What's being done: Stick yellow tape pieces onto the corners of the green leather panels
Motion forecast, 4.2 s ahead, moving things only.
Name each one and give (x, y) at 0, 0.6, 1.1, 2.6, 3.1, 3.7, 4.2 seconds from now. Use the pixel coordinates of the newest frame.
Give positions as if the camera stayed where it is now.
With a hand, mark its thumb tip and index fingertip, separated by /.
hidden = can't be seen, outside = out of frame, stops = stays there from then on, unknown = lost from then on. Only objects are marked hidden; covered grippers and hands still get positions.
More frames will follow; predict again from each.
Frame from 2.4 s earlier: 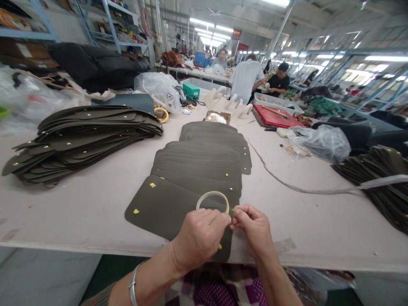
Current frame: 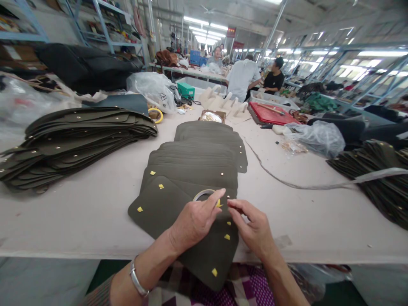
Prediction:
yellow tape roll: (206, 201) (202, 206) (204, 196) (201, 194) (204, 198) (202, 197) (200, 194)
green leather panel: (194, 184) (194, 184) (194, 184) (187, 193) stops
yellow tape piece: hidden (219, 213) (229, 198) hidden hidden hidden (223, 223)
left hand: (219, 210)/(225, 193) (215, 216)/(215, 221) (216, 210)/(216, 212) (215, 203)/(215, 205) (215, 207)/(222, 190) (216, 210)/(214, 216) (211, 207)/(211, 209)
right hand: (233, 211)/(227, 205) (225, 217)/(219, 219) (231, 198)/(229, 201) (227, 210)/(227, 214) (224, 206)/(217, 202) (221, 208)/(221, 212) (223, 200)/(222, 203)

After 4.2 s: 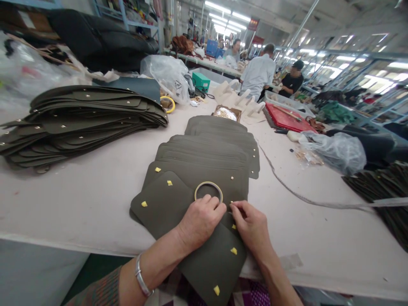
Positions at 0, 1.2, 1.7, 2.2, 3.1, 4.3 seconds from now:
yellow tape roll: (208, 196) (209, 196) (212, 198) (217, 205) (214, 190) (210, 185)
green leather panel: (187, 229) (188, 233) (188, 233) (188, 233) (188, 236) (187, 239)
green leather panel: (202, 178) (200, 181) (197, 187) (197, 195) (197, 195) hidden
green leather panel: hidden hidden (205, 178) (205, 178) (205, 178) (194, 188)
yellow tape piece: (231, 204) hidden (233, 217) (233, 217) (233, 217) hidden
yellow tape piece: hidden hidden hidden (231, 213) (235, 192) hidden
left hand: (220, 212)/(219, 214) (222, 208)/(222, 211) (223, 210)/(234, 197) (228, 220)/(235, 209) (226, 206)/(225, 207) (223, 197)/(225, 198)
right hand: (234, 207)/(231, 209) (232, 204)/(229, 207) (237, 208)/(235, 206) (238, 220)/(231, 221) (237, 194)/(234, 195) (231, 208)/(231, 215)

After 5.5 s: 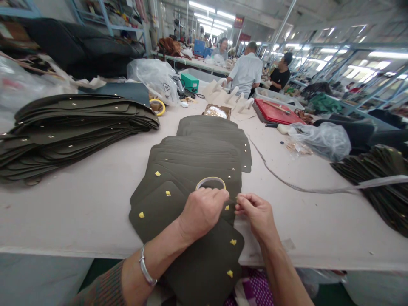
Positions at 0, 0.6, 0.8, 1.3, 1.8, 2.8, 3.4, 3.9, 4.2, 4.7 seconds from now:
yellow tape roll: (211, 189) (205, 189) (205, 189) (202, 188) (204, 186) (211, 191) (211, 189) (210, 188) (209, 190) (201, 183)
green leather panel: (196, 174) (196, 174) (196, 174) (196, 174) (191, 181) (192, 185) (192, 185) (192, 185) (192, 185) hidden
green leather panel: hidden hidden hidden hidden hidden (199, 173) (199, 173) (199, 173) (199, 173) (192, 182)
yellow tape piece: (238, 197) (229, 200) (228, 200) (229, 201) hidden hidden (229, 215) (229, 215) (229, 215) hidden
yellow tape piece: hidden hidden hidden hidden hidden (228, 199) (231, 190) (229, 190) (229, 190) hidden
left hand: (223, 199)/(222, 203) (216, 201)/(217, 204) (215, 201)/(217, 204) (213, 200)/(215, 202) (216, 197)/(216, 200) (223, 202)/(224, 203) (221, 203)/(220, 205) (219, 203)/(220, 205) (218, 203)/(219, 205) (215, 192)/(216, 195)
right hand: (236, 196)/(236, 199) (232, 202)/(230, 205) (230, 201)/(227, 203) (233, 205)/(231, 206) (229, 200)/(229, 205) (232, 205)/(226, 205) (233, 191)/(231, 193) (233, 192)/(234, 188) (235, 194)/(232, 196) (229, 199)/(226, 204)

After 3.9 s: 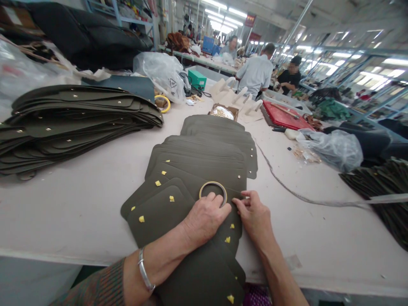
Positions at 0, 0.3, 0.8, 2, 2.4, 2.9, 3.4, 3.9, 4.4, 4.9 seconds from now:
yellow tape roll: (213, 195) (211, 197) (204, 189) (218, 198) (215, 193) (214, 192) (214, 192) (218, 197) (217, 196) (213, 191)
green leather panel: (201, 178) (201, 178) (194, 186) (197, 188) (197, 188) (197, 188) hidden hidden hidden hidden
yellow tape piece: (235, 200) (235, 199) hidden (234, 225) stops
yellow tape piece: hidden hidden hidden (241, 202) (238, 201) (239, 202) (237, 209) (235, 217) stops
yellow tape piece: hidden hidden hidden hidden hidden hidden hidden (232, 204) (234, 208) (239, 192)
left hand: (222, 211)/(223, 214) (221, 211)/(222, 214) (219, 200)/(219, 203) (231, 212)/(228, 215) (225, 210)/(223, 212) (225, 209)/(224, 210) (225, 205)/(225, 209) (229, 210)/(239, 193) (229, 210)/(227, 211) (225, 207)/(223, 209)
right hand: (238, 200)/(238, 195) (239, 203)/(236, 204) (233, 208)/(230, 213) (242, 203)/(240, 205) (240, 202)/(237, 204) (243, 205)/(241, 207) (238, 205)/(236, 210) (239, 207)/(233, 203) (238, 213)/(232, 213) (240, 193)/(239, 195)

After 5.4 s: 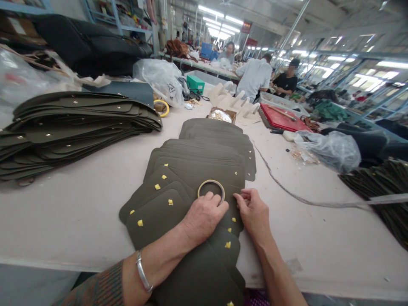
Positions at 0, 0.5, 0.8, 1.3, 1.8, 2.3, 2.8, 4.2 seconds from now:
green leather panel: (202, 173) (202, 173) (202, 173) (198, 185) (198, 187) (198, 187) hidden hidden
green leather panel: hidden hidden hidden hidden (201, 176) (201, 176) (201, 176) (197, 186)
yellow tape piece: (235, 196) (235, 196) (234, 195) (234, 209) (235, 231) stops
left hand: (221, 210)/(220, 212) (220, 209)/(221, 212) (220, 210)/(221, 212) (222, 207)/(223, 210) (227, 213)/(236, 197) (227, 212)/(226, 215) (222, 209)/(221, 211) (224, 207)/(228, 207)
right hand: (238, 195)/(239, 194) (239, 198)/(240, 197) (239, 196)/(235, 197) (234, 211)/(233, 218) (236, 213)/(230, 206) (234, 210)/(231, 213) (239, 208)/(237, 211) (232, 210)/(239, 229)

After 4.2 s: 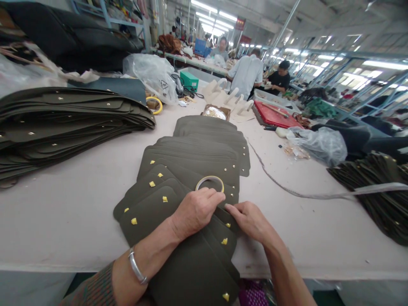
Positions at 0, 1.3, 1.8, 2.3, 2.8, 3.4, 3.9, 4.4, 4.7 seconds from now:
green leather panel: hidden (195, 175) (195, 175) (195, 175) (191, 180) (190, 182) (190, 182) (190, 182) hidden
yellow tape piece: hidden (235, 198) (229, 196) (230, 196) hidden hidden hidden (227, 211) (227, 211)
left hand: (219, 203)/(223, 203) (226, 210)/(223, 213) (218, 207)/(217, 210) (218, 208)/(218, 210) (221, 204)/(220, 206) (223, 206)/(228, 188) (221, 204)/(220, 206) (215, 200)/(214, 202) (214, 201)/(214, 203)
right hand: (227, 205)/(234, 224) (235, 198)/(234, 199) (231, 196)/(229, 196) (234, 199)/(231, 200) (229, 205)/(229, 213) (231, 206)/(225, 199) (228, 205)/(224, 207) (230, 198)/(229, 200) (225, 195)/(223, 197)

